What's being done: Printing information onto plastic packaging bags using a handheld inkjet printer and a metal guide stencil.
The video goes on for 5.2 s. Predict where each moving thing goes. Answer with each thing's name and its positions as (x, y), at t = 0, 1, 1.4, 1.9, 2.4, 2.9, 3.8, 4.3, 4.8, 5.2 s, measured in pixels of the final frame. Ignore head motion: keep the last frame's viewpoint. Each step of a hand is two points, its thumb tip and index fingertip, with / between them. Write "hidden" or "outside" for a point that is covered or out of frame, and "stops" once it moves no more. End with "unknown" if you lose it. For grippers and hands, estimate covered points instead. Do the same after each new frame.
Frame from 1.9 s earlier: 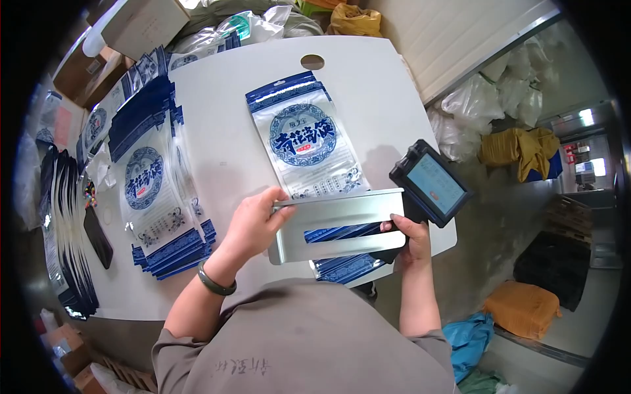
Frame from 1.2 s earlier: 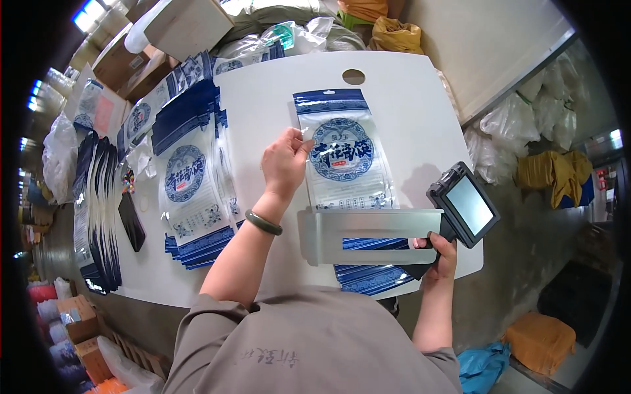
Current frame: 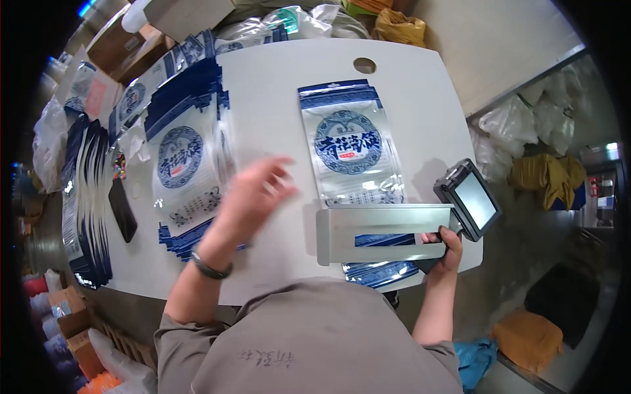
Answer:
black handheld inkjet printer: (461, 207) (460, 208) (430, 201) (373, 192) (412, 178) (469, 206) (461, 207) stops
slotted metal guide stencil: (385, 233) (350, 180) (345, 180) (326, 186) (348, 180) (369, 203) (374, 233) (383, 234) (393, 243) (380, 245)
blue and white plastic packaging bag: (352, 158) (352, 158) (352, 158) (352, 158) (352, 158) (352, 158) (343, 154) (171, 139) (263, 123) (336, 153)
left hand: (285, 188)/(281, 164) (306, 172)/(294, 167) (310, 171)/(298, 166) (316, 172)/(303, 166) (315, 171)/(304, 165) (317, 185)/(313, 180) (317, 133)/(306, 139) (150, 144)/(150, 140) (231, 129)/(235, 123) (295, 130)/(288, 137)
right hand: (444, 229)/(435, 218) (453, 223)/(439, 208) (412, 233)/(408, 216) (364, 234)/(366, 220) (401, 212)/(404, 210) (456, 213)/(444, 205) (437, 231)/(427, 230) (444, 229)/(435, 232) (451, 232)/(443, 236) (444, 235)/(434, 235)

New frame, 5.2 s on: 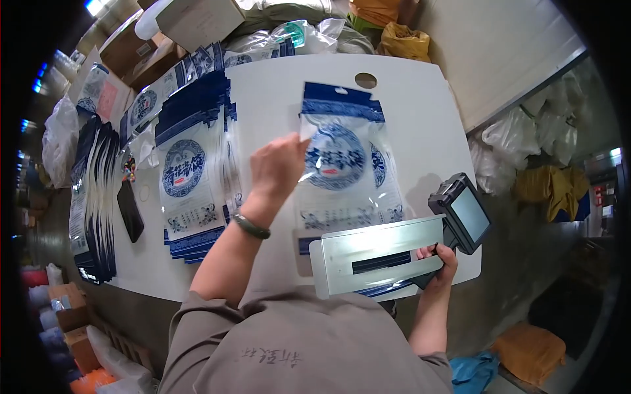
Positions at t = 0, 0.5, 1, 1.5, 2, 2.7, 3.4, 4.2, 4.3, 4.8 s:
black handheld inkjet printer: (457, 220) (458, 220) (456, 219) (457, 220) (454, 222) (422, 202) (368, 186) (473, 213) (472, 217) (462, 225)
slotted metal guide stencil: (378, 256) (382, 257) (378, 257) (375, 248) (356, 177) (352, 180) (331, 188) (375, 196) (379, 220) (376, 255)
blue and white plastic packaging bag: (337, 165) (185, 169) (191, 186) stops
blue and white plastic packaging bag: (385, 177) (385, 177) (357, 162) (354, 150) (354, 150) (354, 150) (354, 150) (354, 150) (354, 150) (357, 161)
left hand: (298, 142)/(292, 149) (154, 156)/(151, 158) (341, 202)/(348, 165) (333, 237)/(336, 226) (324, 172)/(316, 165) (324, 173)/(314, 161) (327, 173)/(318, 163) (327, 177)/(322, 171) (334, 196)/(328, 188) (332, 146)/(308, 141)
right hand: (441, 247)/(431, 247) (443, 246)/(433, 250) (442, 248)/(430, 250) (441, 240)/(426, 240) (441, 239)/(431, 220) (403, 228)/(401, 219) (358, 224)/(363, 221) (465, 222)/(450, 217) (461, 229)/(446, 220) (436, 253)/(431, 233)

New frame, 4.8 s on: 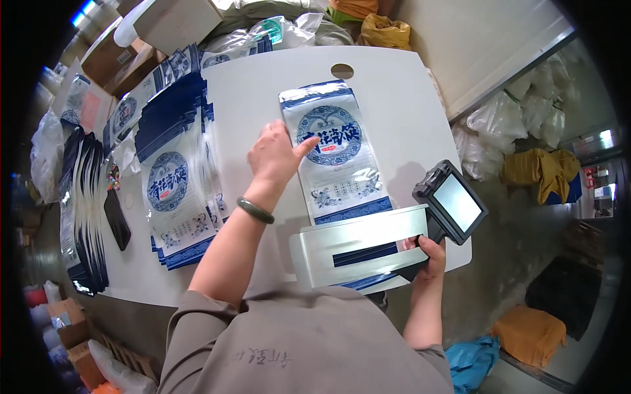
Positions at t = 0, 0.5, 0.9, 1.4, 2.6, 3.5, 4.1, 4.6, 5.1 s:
black handheld inkjet printer: (448, 210) (450, 210) (449, 206) (444, 208) (442, 209) (396, 189) (347, 181) (450, 176) (448, 200)
slotted metal guide stencil: (361, 246) (373, 246) (379, 246) (367, 253) (332, 171) (330, 173) (312, 182) (336, 171) (361, 225)
blue and white plastic packaging bag: (335, 153) (296, 161) (171, 176) stops
blue and white plastic packaging bag: hidden (357, 157) (357, 157) (343, 162) (330, 141) stops
left hand: (308, 140)/(284, 136) (246, 143)/(238, 123) (144, 172)/(136, 165) (328, 213)/(334, 178) (295, 173)/(290, 172) (300, 168)/(290, 159) (304, 168)/(296, 159) (294, 162)/(289, 157) (318, 185)/(304, 179)
right hand: (422, 241)/(416, 221) (432, 237)/(423, 232) (434, 236)/(426, 236) (429, 241)/(419, 232) (433, 230)/(420, 211) (380, 222)/(378, 211) (344, 217)/(349, 213) (425, 190)/(424, 190) (417, 224)/(417, 209)

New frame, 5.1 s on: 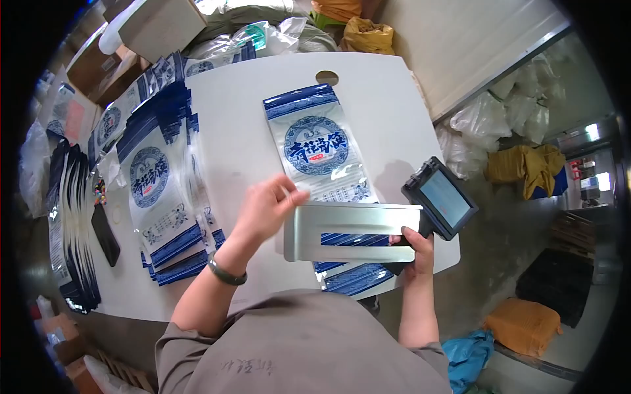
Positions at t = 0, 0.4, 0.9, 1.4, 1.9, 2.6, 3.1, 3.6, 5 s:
black handheld inkjet printer: (436, 205) (433, 205) (434, 205) (432, 204) (434, 203) (429, 205) (430, 205) (429, 209) (336, 182)
slotted metal guide stencil: (351, 232) (355, 238) (363, 238) (364, 234) (369, 235) (357, 243) (356, 245) (323, 170) (301, 183)
blue and white plastic packaging bag: (320, 160) (308, 159) (161, 179) (155, 201) (157, 196) (154, 205) stops
blue and white plastic packaging bag: hidden hidden (325, 158) (325, 158) (325, 158) (324, 160) (315, 147) stops
left hand: (307, 194)/(293, 189) (284, 151)/(266, 150) (131, 175)/(129, 167) (135, 187)/(118, 190) (143, 181)/(119, 183) (303, 210)/(317, 174) (315, 237)/(316, 223) (285, 167)/(277, 167) (290, 167)/(281, 159)
right hand: (407, 229)/(406, 215) (411, 232)/(405, 218) (418, 229)/(409, 228) (419, 228)/(410, 226) (422, 225)/(413, 225) (415, 231)/(401, 222) (416, 229)/(401, 218) (421, 225)/(408, 210) (335, 215)/(340, 213)

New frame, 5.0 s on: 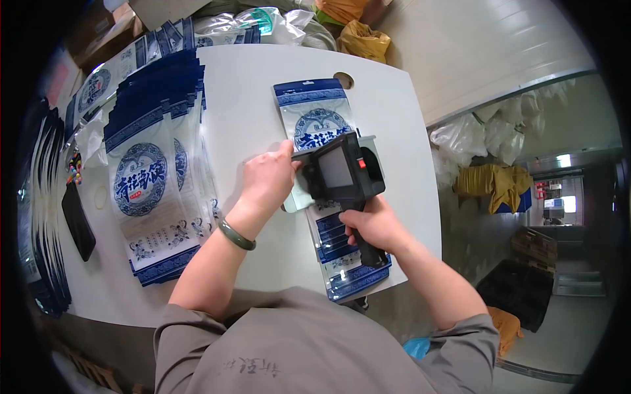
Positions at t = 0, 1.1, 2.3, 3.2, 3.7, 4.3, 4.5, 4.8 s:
black handheld inkjet printer: (345, 185) (427, 216) (426, 212) (429, 205) stops
slotted metal guide stencil: (306, 181) (351, 239) (361, 245) (385, 241) (390, 238) stops
blue and white plastic packaging bag: (322, 136) (322, 136) (289, 154) (149, 194) (156, 191) stops
left hand: (296, 164)/(287, 155) (306, 197)/(290, 196) (227, 147)/(239, 128) (126, 191)/(115, 178) (130, 189)/(118, 178) (129, 188)/(118, 181) (126, 187)/(117, 181) (111, 185)/(104, 185)
right hand: (343, 217)/(345, 215) (404, 242)/(398, 228) (416, 239)/(406, 243) (426, 231)/(419, 235) (428, 231)/(422, 234) stops

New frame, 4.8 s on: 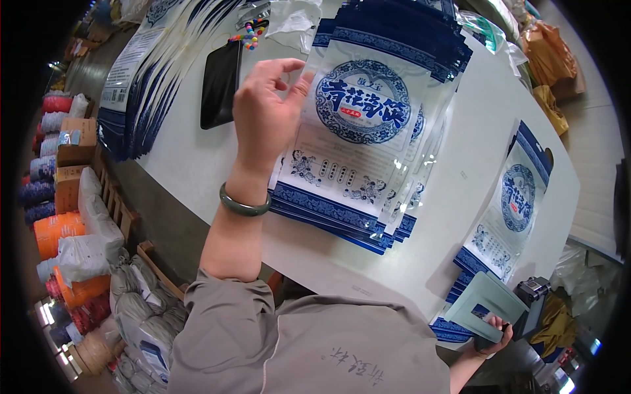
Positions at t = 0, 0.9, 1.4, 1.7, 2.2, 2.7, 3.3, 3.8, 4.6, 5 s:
black handheld inkjet printer: (527, 308) (522, 311) (520, 312) (520, 313) (518, 310) (515, 307) (535, 294) (512, 268) (526, 281) (531, 280)
slotted metal guide stencil: (483, 307) (474, 306) (493, 232) (501, 246) (499, 234) (484, 213) (499, 232) (492, 231) (498, 234) (499, 235)
blue and white plastic packaging bag: (356, 123) (382, 128) stops
blue and white plastic packaging bag: (514, 206) (514, 206) (514, 206) (517, 219) (519, 208) stops
left hand: (311, 76)/(299, 69) (460, 295)/(465, 269) (469, 202)/(462, 201) (476, 221)/(464, 223) (487, 206)/(470, 203) (466, 184)/(460, 175) (484, 206)/(477, 195) (486, 210)/(480, 199) stops
right hand: (510, 326)/(505, 325) (498, 326)/(494, 318) (508, 325)/(504, 301) (507, 325)/(506, 302) (507, 323)/(506, 299) (500, 315)/(500, 295) (516, 302)/(515, 290) (493, 288)/(492, 284) (505, 296)/(504, 289) (510, 298)/(508, 291)

